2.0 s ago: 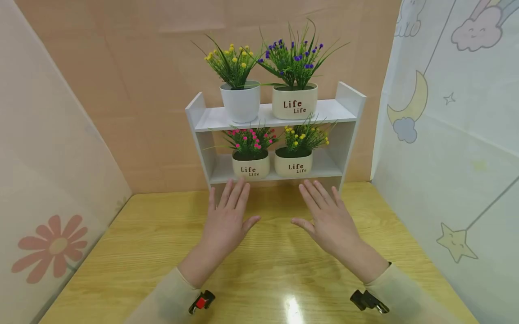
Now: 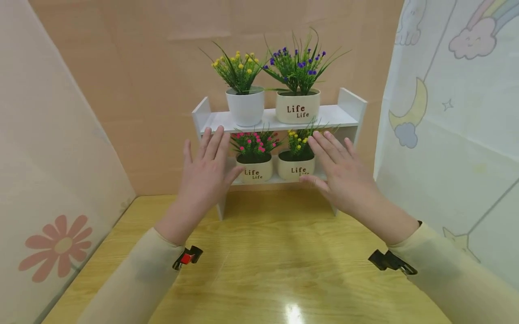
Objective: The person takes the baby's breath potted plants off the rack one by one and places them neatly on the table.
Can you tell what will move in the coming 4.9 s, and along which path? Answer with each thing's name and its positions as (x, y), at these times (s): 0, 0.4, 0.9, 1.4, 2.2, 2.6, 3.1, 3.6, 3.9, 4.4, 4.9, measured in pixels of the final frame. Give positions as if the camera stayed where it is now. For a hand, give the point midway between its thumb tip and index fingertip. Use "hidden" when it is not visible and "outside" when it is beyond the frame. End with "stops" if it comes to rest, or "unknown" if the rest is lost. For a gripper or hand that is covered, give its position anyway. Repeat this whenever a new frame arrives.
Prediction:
purple flowers in cream oval pot: (298, 93) (298, 93) (298, 93) (298, 93) (296, 94) (297, 94) (297, 93) (298, 91) (302, 88) (314, 88) (330, 92)
left hand: (239, 150) (239, 136) (238, 130) (239, 135) (242, 142) stops

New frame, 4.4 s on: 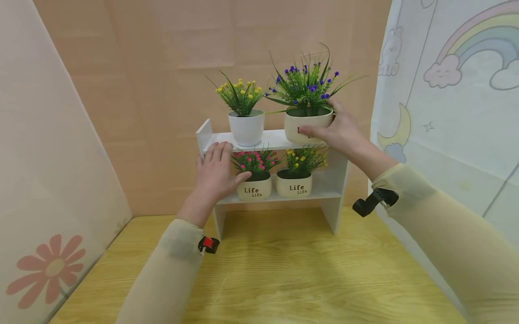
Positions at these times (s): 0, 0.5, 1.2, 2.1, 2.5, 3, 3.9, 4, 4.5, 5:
purple flowers in cream oval pot: (309, 110) (323, 113) (338, 136) (365, 177) (366, 194) (367, 210) (366, 230) (365, 232) (364, 237) (364, 240)
right hand: (314, 110) (330, 117) (348, 145) (374, 192) (383, 200) (382, 215) (375, 231) (374, 233) (373, 239) (374, 241)

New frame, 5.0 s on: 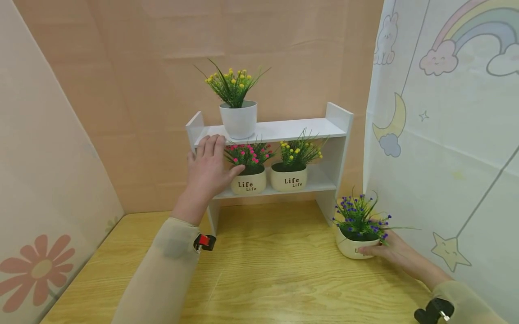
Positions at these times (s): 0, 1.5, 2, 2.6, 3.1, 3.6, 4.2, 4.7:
purple flowers in cream oval pot: (358, 232) (350, 245) stops
right hand: (368, 233) (395, 232) (409, 209) (381, 164) (333, 133) (295, 114) (268, 104) (253, 102)

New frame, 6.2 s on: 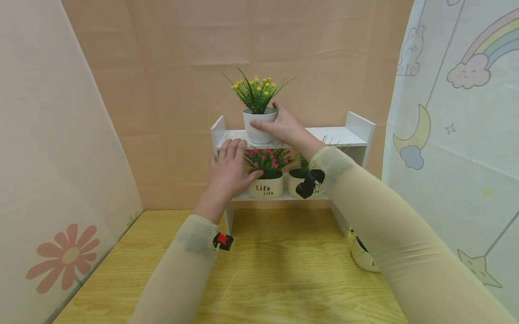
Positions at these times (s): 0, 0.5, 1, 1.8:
yellow flowers in round white pot: (259, 112) (259, 112) (262, 107) (284, 103)
right hand: (267, 109) (267, 109) (268, 104) (288, 102)

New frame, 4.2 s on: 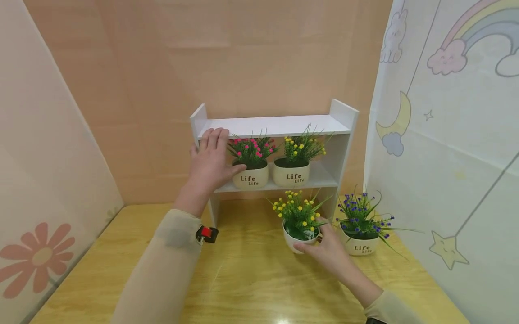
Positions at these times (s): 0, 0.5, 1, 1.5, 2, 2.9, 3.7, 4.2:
right hand: (311, 232) (315, 239) (317, 239) (321, 233) (323, 210) (317, 169) (305, 166) (302, 165)

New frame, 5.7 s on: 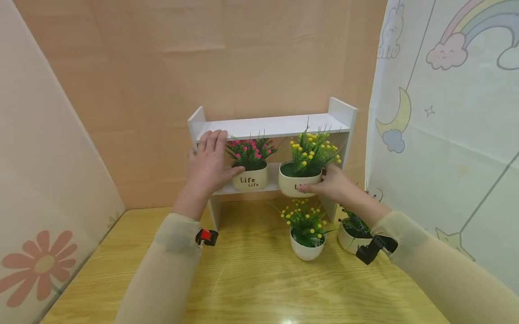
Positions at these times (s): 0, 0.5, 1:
yellow flowers in cream oval pot: (302, 167) (302, 173) (292, 179)
right hand: (307, 177) (306, 182) (295, 189)

